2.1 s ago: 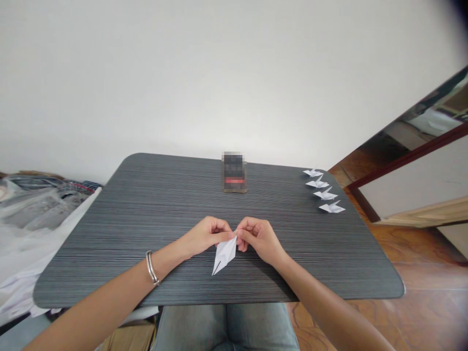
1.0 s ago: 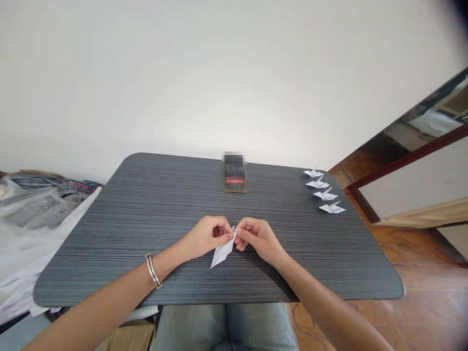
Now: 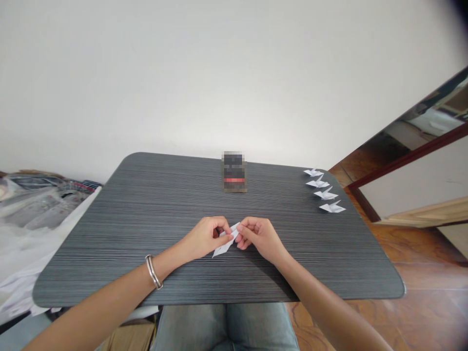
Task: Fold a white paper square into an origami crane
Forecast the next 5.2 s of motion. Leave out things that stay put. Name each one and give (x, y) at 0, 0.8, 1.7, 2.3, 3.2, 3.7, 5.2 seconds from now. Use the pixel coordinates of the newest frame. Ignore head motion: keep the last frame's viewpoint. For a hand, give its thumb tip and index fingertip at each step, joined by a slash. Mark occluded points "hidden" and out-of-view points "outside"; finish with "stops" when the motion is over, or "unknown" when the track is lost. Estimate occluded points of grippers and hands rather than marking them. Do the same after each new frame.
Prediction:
partly folded white origami paper: (227, 241) (226, 238) (225, 238) (224, 242) (224, 243) (225, 244) (232, 229)
left hand: (234, 236)/(229, 241) (235, 234)/(229, 239) (235, 234)/(228, 236) (236, 233)/(231, 238) (236, 234)/(233, 239) (236, 233)/(232, 239) (234, 227)/(230, 224)

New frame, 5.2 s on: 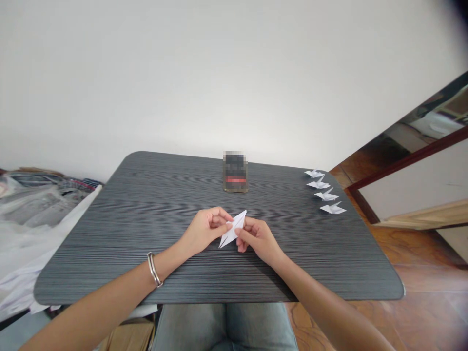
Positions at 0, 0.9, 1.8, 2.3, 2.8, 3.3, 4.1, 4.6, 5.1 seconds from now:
left hand: (235, 227)/(231, 224) (241, 232)/(232, 237) (238, 231)/(231, 236) (238, 234)/(237, 234) (239, 231)/(228, 235) (240, 229)/(229, 236) (240, 241)/(227, 241) (238, 226)/(226, 233) (237, 234)/(239, 222)
right hand: (233, 229)/(235, 234) (239, 220)/(243, 234) (247, 214)/(254, 231) (250, 213)/(255, 230) (243, 219)/(246, 231) (236, 228)/(238, 233) (242, 222)/(247, 232) (239, 225)/(244, 232) (243, 221)/(243, 228)

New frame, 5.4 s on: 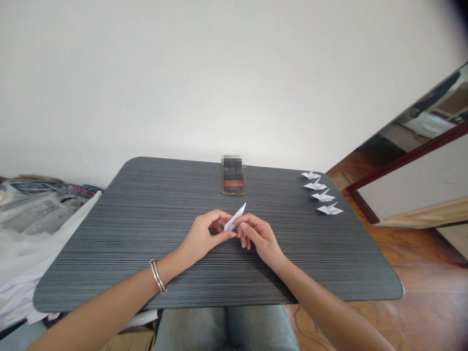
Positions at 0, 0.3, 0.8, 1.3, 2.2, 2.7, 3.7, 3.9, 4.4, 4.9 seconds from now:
partly folded white origami paper: (233, 220) (233, 224) (231, 226) (232, 230) (235, 217) (233, 219) (235, 219) (234, 219) stops
left hand: (236, 233)/(235, 224) (234, 227)/(229, 228) (232, 223)/(231, 223) (232, 221)/(232, 224) (230, 226)/(231, 224) (231, 229)/(231, 228) (233, 229)/(232, 224) (232, 230)/(231, 228) (230, 227)/(229, 230) (231, 225)/(228, 229)
right hand: (240, 224)/(235, 227) (239, 225)/(245, 226) (246, 219)/(244, 224) (235, 238)/(236, 235) (243, 228)/(244, 228) (240, 234)/(243, 235) (242, 229)/(244, 230) (238, 232)/(240, 229) stops

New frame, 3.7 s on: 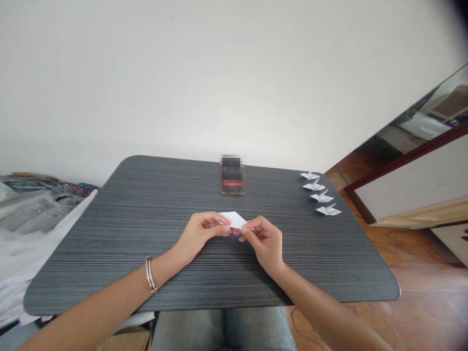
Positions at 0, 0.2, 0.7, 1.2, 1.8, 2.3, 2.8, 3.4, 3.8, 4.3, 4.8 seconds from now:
left hand: (231, 230)/(229, 225) (230, 231)/(229, 229) (228, 228)/(227, 230) (229, 226)/(226, 230) stops

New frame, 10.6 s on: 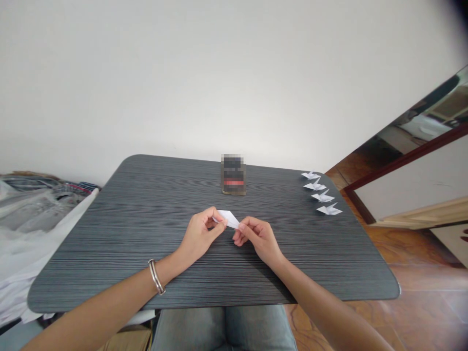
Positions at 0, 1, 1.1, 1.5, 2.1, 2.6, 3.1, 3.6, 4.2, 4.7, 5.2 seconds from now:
left hand: (229, 222)/(222, 226) (232, 227)/(226, 220) (232, 226)/(226, 217) (232, 225)/(224, 222) (232, 227)/(227, 225) (229, 221)/(230, 219) (232, 233)/(226, 222) (230, 224)/(226, 217) (226, 218)/(224, 211) (225, 215)/(218, 210) (228, 219)/(224, 213)
right hand: (239, 225)/(237, 234) (235, 227)/(239, 237) (236, 227)/(240, 236) (235, 228)/(239, 237) (234, 229)/(237, 239) (236, 226)/(239, 237) (231, 231)/(235, 239) (238, 227)/(242, 236) (243, 224)/(237, 226) stops

